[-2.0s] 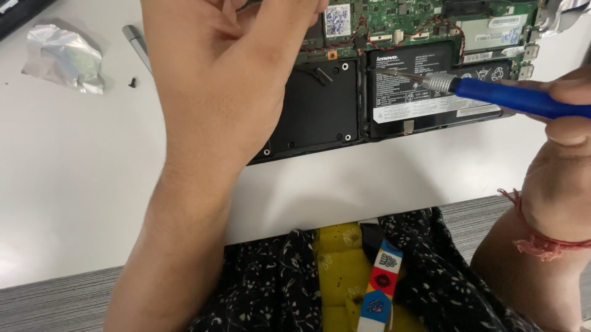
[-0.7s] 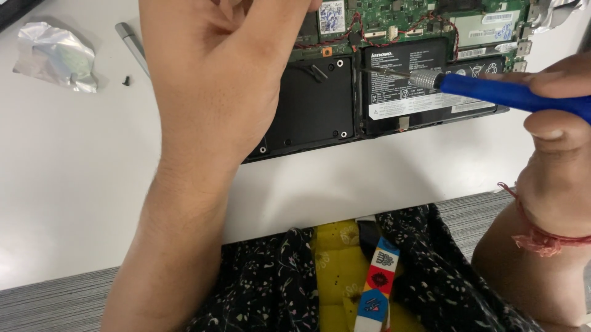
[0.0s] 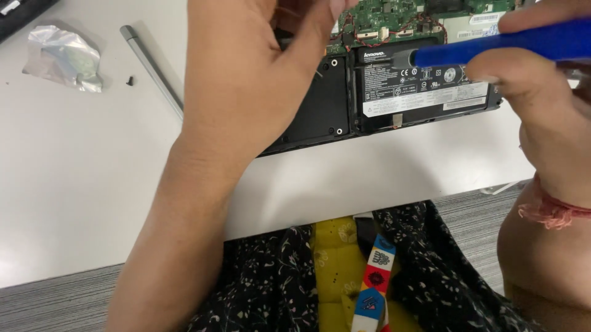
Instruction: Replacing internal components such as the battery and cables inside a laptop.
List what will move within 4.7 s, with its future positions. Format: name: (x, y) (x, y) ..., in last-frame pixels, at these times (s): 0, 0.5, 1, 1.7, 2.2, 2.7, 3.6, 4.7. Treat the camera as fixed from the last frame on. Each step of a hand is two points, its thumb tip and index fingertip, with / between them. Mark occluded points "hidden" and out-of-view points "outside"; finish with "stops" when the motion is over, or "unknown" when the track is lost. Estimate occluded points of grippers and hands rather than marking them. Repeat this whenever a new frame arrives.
blue-handled screwdriver: (480, 50) (446, 39) (412, 36) (415, 37) (421, 48) (422, 49) (423, 51) (405, 46)
left hand: (327, 9)/(329, 14) (380, 72)/(389, 35) (367, 59)/(378, 35) (376, 63)/(383, 45) (389, 70)/(396, 31) (381, 72)/(386, 49) (387, 81)/(391, 44) (365, 57)/(375, 34)
right hand: (491, 75)/(477, 86) (436, 50)/(462, 51) (415, 38)/(415, 24) (409, 57)/(429, 31) (440, 55)/(449, 31) unknown

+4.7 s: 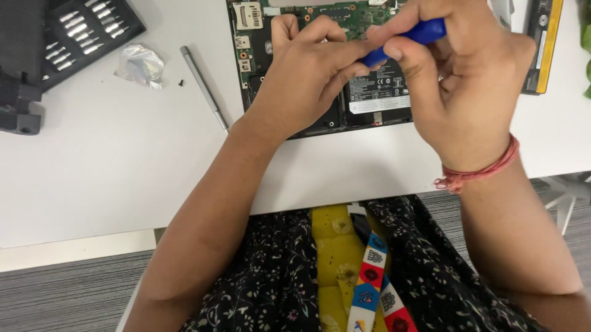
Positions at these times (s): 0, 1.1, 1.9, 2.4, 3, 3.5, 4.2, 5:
blue-handled screwdriver: (388, 51) (380, 29) (385, 49) (390, 63) (496, 112) (437, 123) (398, 147) (418, 113)
left hand: (364, 71)/(371, 56) (355, 64)/outside (305, 45)/outside (292, 48)/(320, 14) (328, 66)/(330, 56) (289, 61)/(311, 28) (290, 60)/(302, 32) (314, 62)/(309, 22)
right hand: (395, 45)/(394, 37) (351, 54)/(356, 51) (471, 24)/(417, 84) outside/(449, 42) outside (499, 178)/(493, 198) (404, 192)/(415, 209) (405, 183)/(412, 187)

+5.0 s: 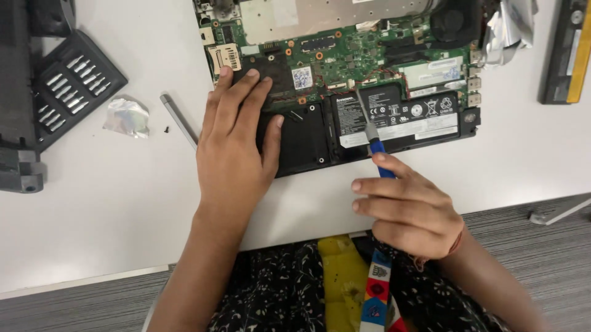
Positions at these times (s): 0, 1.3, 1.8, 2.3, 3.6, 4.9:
blue-handled screwdriver: (382, 161) hidden (450, 180) (393, 199) (426, 200) (494, 190)
opened Lenovo laptop: (338, 72) (349, 74) (365, 88) (364, 86) (367, 90) (403, 112)
left hand: (278, 119)/(267, 84) (363, 174)/(346, 79) (285, 206)/(227, 138) (282, 200)/(243, 151) (272, 197)/(259, 165) (314, 232)/(333, 215)
right hand: (371, 234)/(380, 236) (416, 175)/(422, 141) (392, 176)/(394, 141) (359, 197)/(355, 166) (387, 189)/(391, 153) (452, 178)/(457, 150)

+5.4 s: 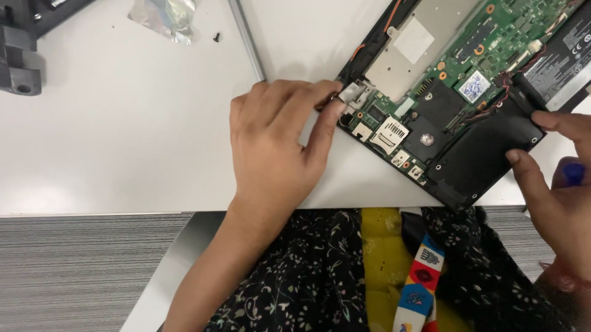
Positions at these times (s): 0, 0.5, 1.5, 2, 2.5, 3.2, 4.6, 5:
blue-handled screwdriver: (574, 173) (577, 184) (560, 186) (428, 177) (414, 156) (457, 179) (457, 118) (492, 142)
black cable with white-labelled connector: (348, 93) (309, 86) (333, 104) (318, 94) (320, 95) (327, 96) (357, 105) (354, 101)
left hand: (339, 107)/(333, 87) (303, 87)/(296, 74) (315, 110)/(306, 107) (291, 88)/(272, 93) (297, 76)/(275, 72) (294, 76)/(283, 67) (312, 100)/(305, 95) (331, 103)/(325, 74)
right hand: (515, 154)/(541, 128) (522, 158)/(546, 132) (502, 159)/(519, 133) (391, 159)/(384, 107) (375, 164)/(372, 113) (408, 179)/(404, 131) (445, 136)/(449, 98) (464, 177)/(464, 151)

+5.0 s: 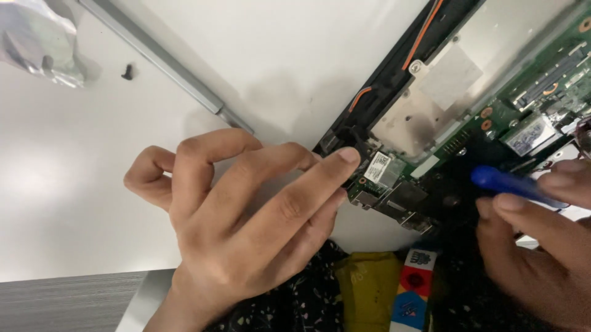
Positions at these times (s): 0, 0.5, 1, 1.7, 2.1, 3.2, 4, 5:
blue-handled screwdriver: (540, 191) (495, 195) (441, 223) stops
black cable with white-labelled connector: (376, 166) (375, 174) (350, 181) (351, 177) (355, 183) (366, 176) (327, 206) (350, 170)
left hand: (347, 180)/(340, 152) (336, 184)/(347, 172) (313, 202)/(322, 193) (326, 197)/(316, 183) (339, 195)/(311, 192) (323, 203)/(329, 194) (307, 201)/(310, 202) (316, 190)/(307, 186)
right hand: (494, 216)/(502, 197) (485, 211)/(495, 186) (399, 160)/(359, 153) (383, 157)/(380, 150) (377, 165)/(370, 155) (401, 153)/(431, 139) (379, 159)/(387, 155) (388, 154)/(395, 141)

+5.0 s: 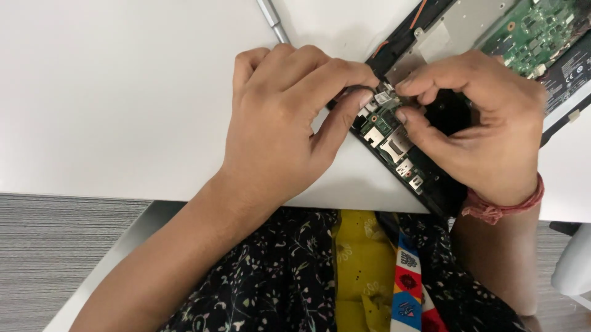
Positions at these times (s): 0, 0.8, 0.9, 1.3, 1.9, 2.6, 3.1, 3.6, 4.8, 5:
black cable with white-labelled connector: (382, 98) (378, 106) (379, 109) (382, 109) (386, 118) (391, 110) (379, 104) (384, 104) (375, 104) hidden
left hand: (368, 91)/(362, 87) (363, 104)/(363, 92) (364, 105)/(364, 91) (367, 107)/(369, 94) (376, 122)/(375, 96) (375, 106)/(370, 94) (359, 97)/(356, 98) (369, 109)/(362, 100) (376, 102)/(359, 109) (369, 105)/(358, 106)
right hand: (400, 108)/(411, 88) (401, 111)/(415, 91) (392, 126)/(409, 100) (445, 119)/(442, 100) (404, 126)/(402, 118) (411, 112)/(407, 99) (403, 95)/(395, 92) (408, 101)/(400, 96) (381, 119)/(376, 91) (387, 92)/(384, 83)

